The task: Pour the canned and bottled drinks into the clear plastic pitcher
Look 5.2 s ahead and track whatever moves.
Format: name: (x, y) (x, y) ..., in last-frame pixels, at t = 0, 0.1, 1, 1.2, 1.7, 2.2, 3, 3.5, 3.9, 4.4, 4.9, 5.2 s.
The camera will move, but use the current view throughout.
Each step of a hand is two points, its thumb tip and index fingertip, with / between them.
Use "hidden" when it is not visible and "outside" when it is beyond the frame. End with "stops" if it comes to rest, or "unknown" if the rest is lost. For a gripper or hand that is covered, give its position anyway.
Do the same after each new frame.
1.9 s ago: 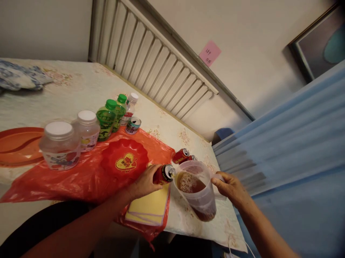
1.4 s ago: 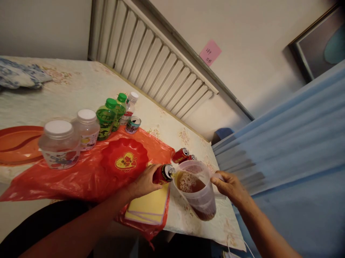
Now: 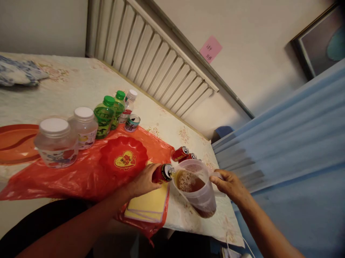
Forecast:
clear plastic pitcher: (196, 188) (196, 188) (197, 188) (197, 188) (196, 188) (196, 189) (195, 186) (190, 157) (163, 140) (138, 140) stops
red drink can: (163, 173) (163, 174) (163, 174) (163, 174) (163, 174) (163, 174) (163, 174) (160, 180) (158, 184) (157, 184) (159, 184) (160, 180)
left hand: (158, 183)/(164, 165) (158, 183)/(164, 165) (158, 183)/(164, 165) (158, 184)/(164, 165) (158, 184)/(164, 165) (158, 185)/(164, 166) (159, 185)/(162, 166) (154, 194)/(160, 171) (152, 201)/(158, 174) (152, 203)/(157, 175) (153, 202)/(158, 174) (156, 194)/(161, 171)
right hand: (210, 176)/(219, 185) (209, 176)/(218, 185) (209, 176)/(218, 185) (209, 177)/(219, 186) (209, 177)/(219, 185) (208, 177)/(218, 185) (216, 177)/(222, 190) (215, 147)/(220, 161) (191, 134)/(194, 145) (164, 135)/(166, 144) (161, 138)/(158, 147) (176, 155)/(174, 152)

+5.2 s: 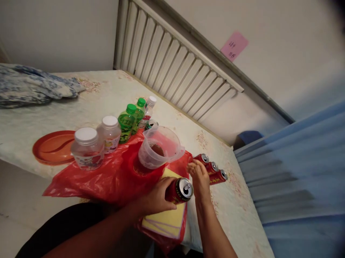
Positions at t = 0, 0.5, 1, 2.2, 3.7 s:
red drink can: (180, 191) (190, 190) (197, 193) (228, 187) (228, 186)
left hand: (175, 207)/(180, 181) (186, 200)/(187, 179) (187, 202)/(192, 181) (185, 192)/(188, 180) (186, 193)/(188, 180)
right hand: (197, 164)/(194, 160) (184, 201)/(191, 182) (187, 200)/(193, 187) (221, 187)/(225, 188) (217, 187)/(223, 188)

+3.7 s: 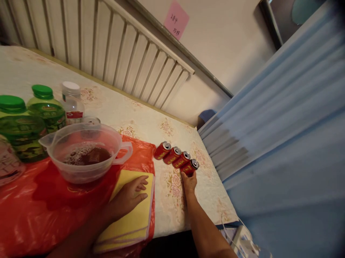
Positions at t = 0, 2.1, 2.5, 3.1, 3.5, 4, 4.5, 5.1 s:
red drink can: (190, 168) hidden (185, 174) stops
green drink can: (91, 125) (91, 130) (147, 145) (149, 187) (143, 189) (142, 189) (139, 193) (138, 194)
left hand: (145, 193)/(149, 178) (137, 205)/(143, 191) (138, 200)/(142, 184) (139, 208)/(144, 178) (133, 211)/(140, 183) (134, 210)/(140, 181) (131, 214)/(140, 184) (129, 213)/(137, 188)
right hand: (183, 171)/(188, 169) (82, 132)/(88, 124) (141, 148)/(148, 134) (149, 197)/(152, 172) (142, 202)/(145, 173) (140, 203)/(147, 172) (138, 208)/(141, 175) (138, 208)/(141, 176)

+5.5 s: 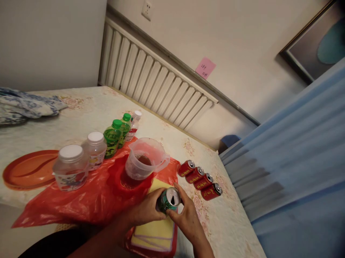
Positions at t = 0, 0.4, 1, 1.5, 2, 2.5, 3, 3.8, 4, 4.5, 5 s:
clear plastic pitcher: (142, 161) (142, 161) (144, 162) (141, 156) (185, 156) (206, 205) (200, 211) stops
green drink can: (169, 201) (167, 199) (163, 200) (162, 203) (164, 199) (166, 195) (167, 195) (166, 195) stops
left hand: (164, 216)/(172, 193) (161, 214)/(170, 191) (158, 218)/(165, 193) (156, 222)/(162, 195) (159, 216)/(167, 191) (162, 209)/(169, 186) (163, 208)/(169, 186) (163, 207)/(169, 186) (162, 209)/(169, 187) stops
right hand: (170, 211)/(174, 183) (171, 203)/(176, 181) (166, 160)/(162, 164) (162, 149)/(166, 157) (210, 149)/(216, 161) (232, 195)/(237, 209) (224, 204)/(224, 212) (218, 204)/(221, 212) (217, 204)/(220, 211) stops

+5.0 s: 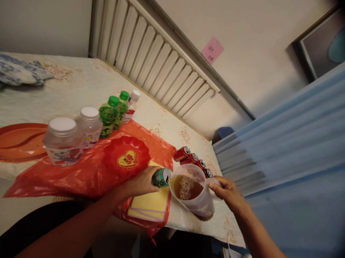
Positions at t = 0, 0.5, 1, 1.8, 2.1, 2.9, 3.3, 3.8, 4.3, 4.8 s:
clear plastic pitcher: (192, 191) (193, 192) (192, 192) (192, 192) (192, 192) (191, 192) (193, 182) (176, 145) (143, 140) (142, 144)
green drink can: (162, 178) (161, 179) (161, 179) (161, 180) (161, 180) (161, 179) (161, 179) (161, 184) (157, 185) (159, 183)
left hand: (157, 189)/(165, 170) (156, 189)/(165, 171) (156, 189)/(164, 171) (155, 190)/(165, 172) (157, 190)/(165, 172) (156, 190)/(164, 171) (157, 191)/(163, 171) (154, 198)/(162, 174) (152, 201)/(157, 178) (154, 198)/(159, 175)
right hand: (208, 184)/(211, 191) (207, 184)/(210, 190) (207, 184)/(210, 191) (206, 185)/(209, 191) (206, 185)/(209, 191) (207, 186)/(212, 193) (217, 175)/(217, 185) (202, 140)/(201, 153) (168, 133)/(165, 143) (171, 140)/(164, 144)

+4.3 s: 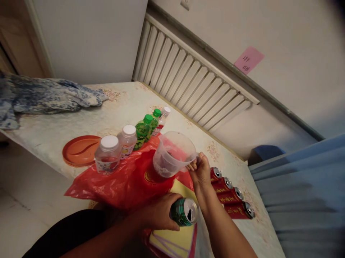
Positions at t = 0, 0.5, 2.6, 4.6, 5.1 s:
green drink can: (184, 212) (186, 210) (208, 213) hidden (251, 226)
right hand: (200, 152)/(196, 163) (203, 160)/(194, 163) (205, 222)/(211, 206) unknown

